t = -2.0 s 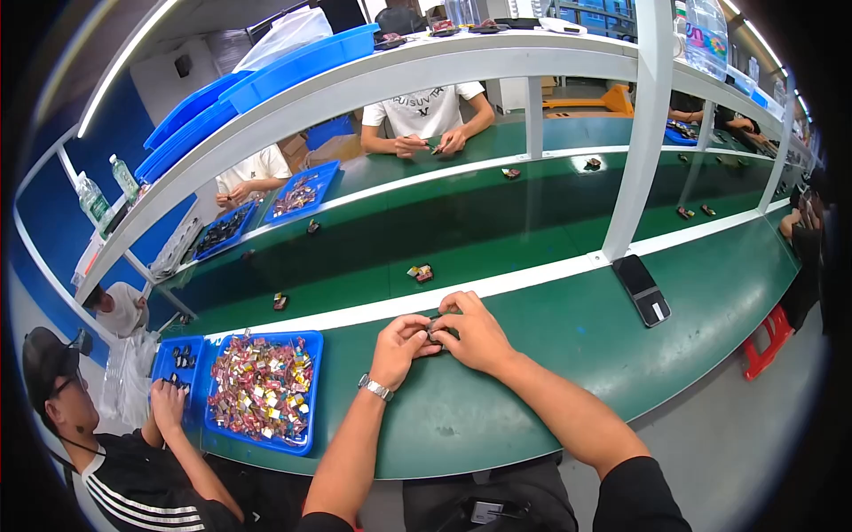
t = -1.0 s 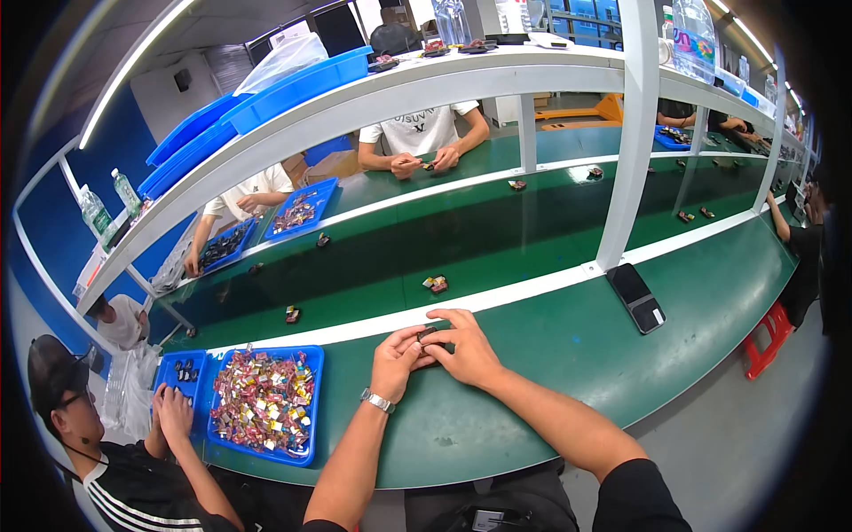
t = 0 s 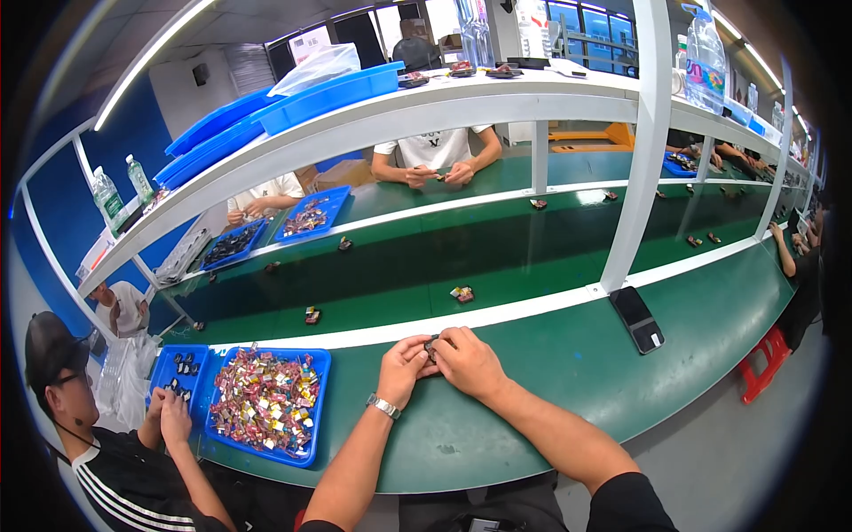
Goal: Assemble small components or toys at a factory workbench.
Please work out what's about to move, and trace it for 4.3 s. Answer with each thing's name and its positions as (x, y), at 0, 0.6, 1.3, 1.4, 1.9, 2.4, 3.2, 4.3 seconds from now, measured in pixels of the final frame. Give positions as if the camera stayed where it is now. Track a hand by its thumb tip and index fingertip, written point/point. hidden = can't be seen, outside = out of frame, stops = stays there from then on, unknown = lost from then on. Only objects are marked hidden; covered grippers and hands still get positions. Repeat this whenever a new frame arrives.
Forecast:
small black wired component: (431, 348) (428, 352) (441, 348) (439, 350) (423, 354) (410, 358) (398, 363) (382, 369)
left hand: (426, 352)/(428, 338) (427, 353)/(430, 340) (422, 350)/(426, 340) (422, 350)/(425, 340) (419, 352)/(422, 342) (415, 354)/(419, 345) (406, 354)/(410, 345) (391, 358)/(395, 347)
right hand: (439, 356)/(439, 347) (442, 360)/(443, 354) (439, 358)/(437, 353) (439, 357)/(436, 353) (430, 360)/(426, 354) (425, 363)/(420, 356) (419, 359)/(420, 354) (403, 367)/(405, 362)

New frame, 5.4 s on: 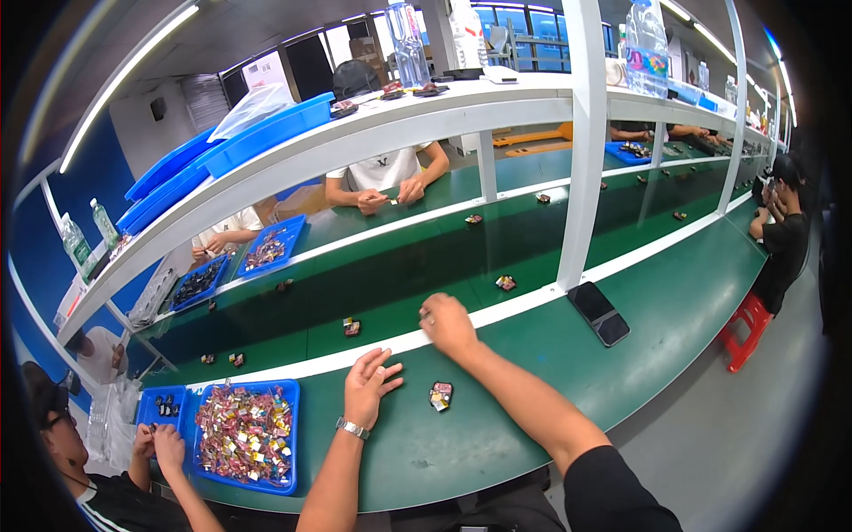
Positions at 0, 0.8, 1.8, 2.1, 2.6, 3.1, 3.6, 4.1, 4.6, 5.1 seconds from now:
small black wired component: (426, 314) (467, 296) stops
small black wired component: (506, 283) (455, 330) (405, 378) stops
left hand: (380, 368)/(379, 354) (385, 368)/(395, 361) (401, 382)/(404, 365) stops
right hand: (424, 322)/(423, 312) (467, 337)/(461, 307) (414, 382)/(412, 376) (414, 383)/(414, 378) (413, 386)/(413, 381) (410, 387)/(407, 382) (406, 386)/(400, 378) (412, 380)/(408, 374) stops

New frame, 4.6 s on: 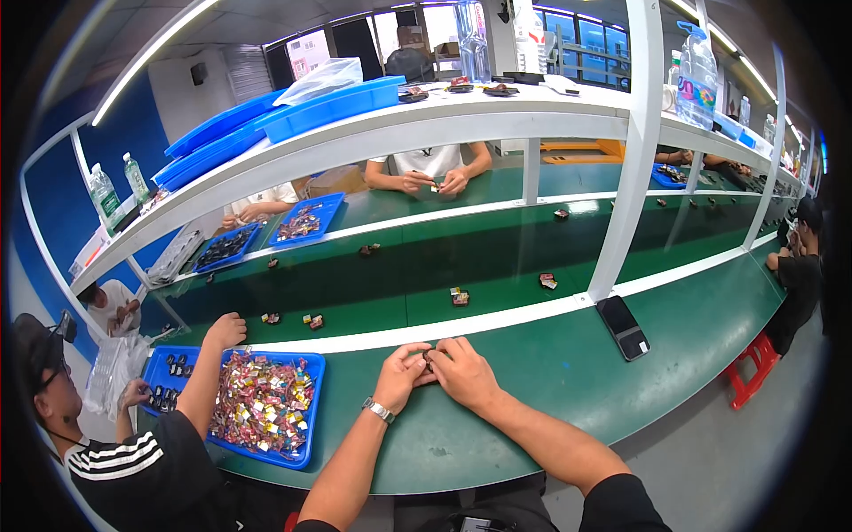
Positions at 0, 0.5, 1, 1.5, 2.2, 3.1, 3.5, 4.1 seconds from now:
small black wired component: (429, 362) (430, 362) (432, 361) (432, 361) (437, 358) (449, 356) (439, 353) (514, 287)
small black wired component: (459, 297) (459, 297) (459, 297) (459, 297) (459, 297) (459, 297) (459, 297) (519, 280)
right hand: (436, 366)/(435, 358) (437, 366)/(434, 357) (438, 367)/(434, 357) (439, 366)/(434, 357) (440, 368)/(434, 356) (437, 365)/(435, 358) (428, 366)/(427, 350) (501, 289)/(521, 277)

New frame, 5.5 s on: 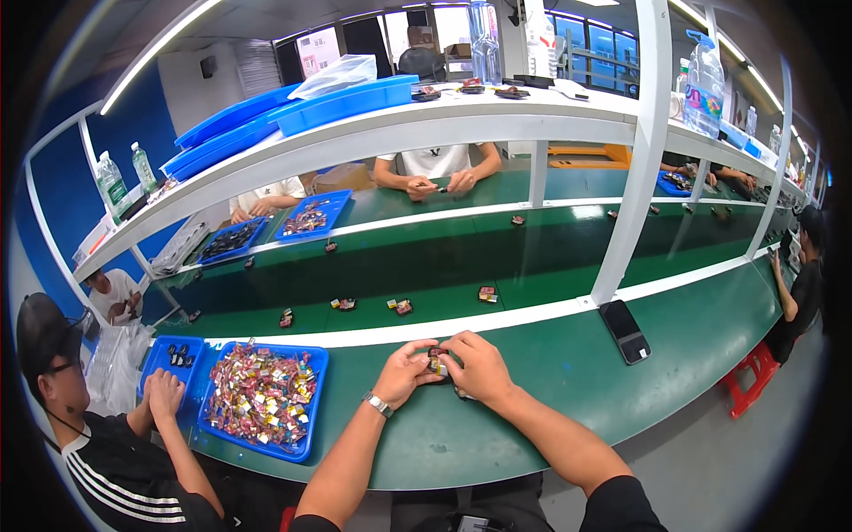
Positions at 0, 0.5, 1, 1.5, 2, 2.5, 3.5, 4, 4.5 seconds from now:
small black wired component: (438, 362) (439, 357) (443, 359) (447, 361) (449, 354) (448, 352) (454, 353) (453, 352) (463, 346)
right hand: (444, 358)/(446, 349) (441, 366)/(440, 358) (442, 363)/(441, 358) (444, 368)/(443, 363) (439, 366)/(436, 359) (435, 367)/(429, 360) (441, 362)/(440, 355) (441, 367)/(438, 357) (437, 367)/(434, 350)

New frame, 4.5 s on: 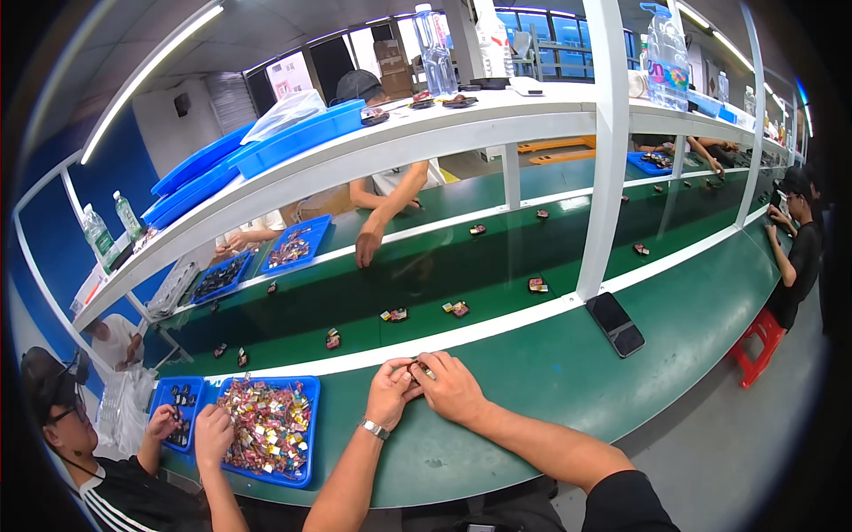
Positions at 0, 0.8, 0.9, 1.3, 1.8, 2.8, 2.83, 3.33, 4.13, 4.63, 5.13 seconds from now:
small black wired component: (415, 371) (479, 295) (478, 298) (468, 321) stops
small black wired component: (457, 309) (457, 309) (462, 308) (415, 369) (404, 383) (409, 378) (410, 378) (413, 379) (414, 375) stops
left hand: (410, 374)/(411, 362) (411, 371)/(416, 359) (415, 370)/(420, 358) (392, 358)/(406, 357) (411, 370)/(421, 359) (420, 378)/(423, 359) (420, 380)/(423, 360) (419, 377)/(423, 363) (413, 373)/(416, 361) stops
right hand: (424, 382)/(418, 366) (488, 293)/(496, 269) (469, 305)/(487, 286) (440, 365)/(427, 329) (422, 376)/(421, 361) (430, 380)/(426, 373) (429, 380)/(426, 374) (429, 383)/(427, 379) (423, 379)/(418, 373) stops

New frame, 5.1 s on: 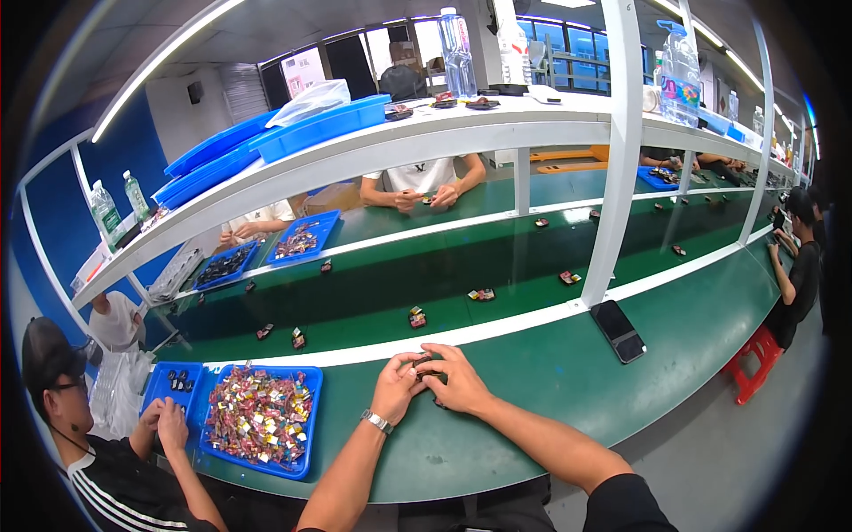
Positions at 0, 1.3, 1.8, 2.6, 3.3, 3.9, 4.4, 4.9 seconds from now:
small black wired component: (419, 367) (416, 371) (419, 368) (396, 312) (418, 310) stops
small black wired component: (482, 295) (482, 295) (482, 295) (482, 295) (514, 285) (371, 358) (348, 359) (369, 374)
small black wired component: (417, 318) (417, 318) (417, 318) (417, 318) (417, 318) (417, 318) (424, 357) hidden
left hand: (415, 368)/(420, 358) (419, 369)/(421, 357) (417, 368)/(420, 357) (399, 362)/(397, 348) (405, 364)/(409, 358) (394, 357)/(397, 341) (400, 357)/(400, 343) (419, 366)/(424, 354)
right hand: (428, 378)/(421, 368) (429, 375)/(425, 367) (431, 375)/(426, 365) (409, 322)/(414, 301) (524, 299)/(525, 274) (443, 341)/(447, 307) (470, 360)/(467, 338) (429, 366)/(419, 354)

